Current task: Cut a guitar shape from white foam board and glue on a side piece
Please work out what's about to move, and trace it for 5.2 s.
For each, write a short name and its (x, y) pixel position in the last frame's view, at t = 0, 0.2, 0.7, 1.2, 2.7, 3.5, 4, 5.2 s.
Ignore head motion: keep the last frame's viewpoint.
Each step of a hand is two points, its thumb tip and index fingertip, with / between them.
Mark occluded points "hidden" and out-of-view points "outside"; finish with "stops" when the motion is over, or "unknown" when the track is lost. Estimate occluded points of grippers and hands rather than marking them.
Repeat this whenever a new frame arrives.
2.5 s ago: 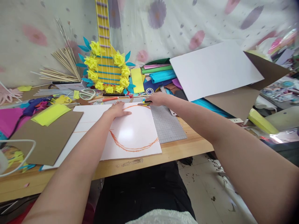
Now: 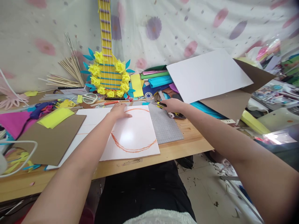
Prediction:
white foam board with orange guitar outline: (117, 133) (117, 133) (121, 129) (123, 130) (128, 125) (129, 127) stops
yellow and black utility knife: (162, 105) (158, 106) (154, 107) (158, 110) (151, 111) (110, 110) (99, 114) (104, 114)
left hand: (131, 117)/(126, 106) (132, 117)/(127, 104) (121, 104)/(118, 98) (123, 117)/(113, 108) unknown
right hand: (163, 109)/(160, 104) (161, 107)/(158, 103) (152, 106)/(153, 103) (153, 109)/(153, 107) (146, 108)/(145, 108) (113, 112)/(109, 107) (102, 115)/(98, 114) (108, 113)/(101, 113)

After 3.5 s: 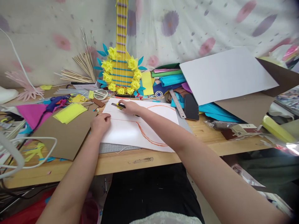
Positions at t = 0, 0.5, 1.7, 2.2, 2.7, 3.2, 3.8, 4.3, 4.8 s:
yellow and black utility knife: (121, 106) (110, 109) (114, 110) (119, 110) (124, 110) (128, 111) (134, 111) (138, 112) (142, 111)
right hand: (123, 109)/(119, 104) (113, 111)/(108, 109) (119, 109)/(112, 109) (124, 110)/(116, 108) (129, 110)/(122, 110) (133, 111)/(127, 111) (140, 111)/(132, 110) (143, 111)/(135, 110) (147, 110)/(139, 110)

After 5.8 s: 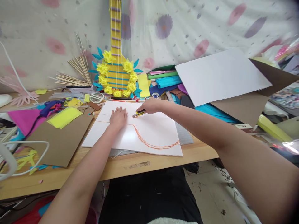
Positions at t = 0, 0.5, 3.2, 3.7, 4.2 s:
yellow and black utility knife: (140, 113) (142, 111) (150, 105) (152, 104) (157, 102)
right hand: (145, 112)/(137, 113) (146, 109)/(139, 111) (153, 101)/(147, 103) (156, 101)/(149, 102) (161, 100)/(154, 100)

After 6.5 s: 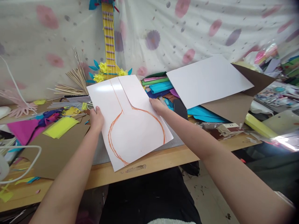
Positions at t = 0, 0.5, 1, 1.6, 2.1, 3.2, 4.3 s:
white foam board with orange guitar outline: (128, 118) (126, 118) (131, 148) (131, 149) (109, 144) (117, 103) (111, 102)
left hand: (96, 107)/(99, 108) (96, 106)/(96, 109) (118, 115)/(116, 109) (127, 117)/(126, 113) (117, 114)/(112, 108) (88, 101)/(90, 106) (84, 103)/(83, 107)

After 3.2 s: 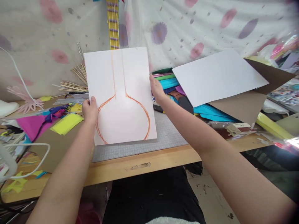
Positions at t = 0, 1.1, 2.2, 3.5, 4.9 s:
white foam board with orange guitar outline: (121, 100) (115, 100) (116, 118) (119, 133) (119, 133)
yellow and black utility knife: (159, 109) (159, 109) (159, 109) (136, 112) (131, 114)
left hand: (92, 98)/(94, 102) (88, 99)/(87, 103) (104, 111)/(95, 104) (130, 122)/(119, 112) (131, 122)/(121, 113)

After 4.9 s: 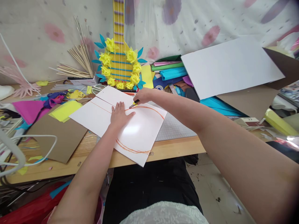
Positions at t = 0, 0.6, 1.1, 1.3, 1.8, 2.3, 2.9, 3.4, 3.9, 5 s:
yellow and black utility knife: (135, 103) (140, 102) (142, 102) (145, 102) (150, 103) (155, 104) (165, 107) (165, 98) (173, 103) (173, 103)
white foam board offcut: hidden hidden hidden hidden hidden hidden hidden hidden (124, 96) (170, 48)
right hand: (137, 105)/(137, 104) (143, 105)/(143, 103) (145, 103)/(144, 103) (147, 104)/(147, 103) (150, 106)/(152, 105) (156, 108)/(157, 106) (164, 110)/(166, 108) (157, 99)/(162, 92) (141, 97)/(142, 102) (165, 80)/(164, 74)

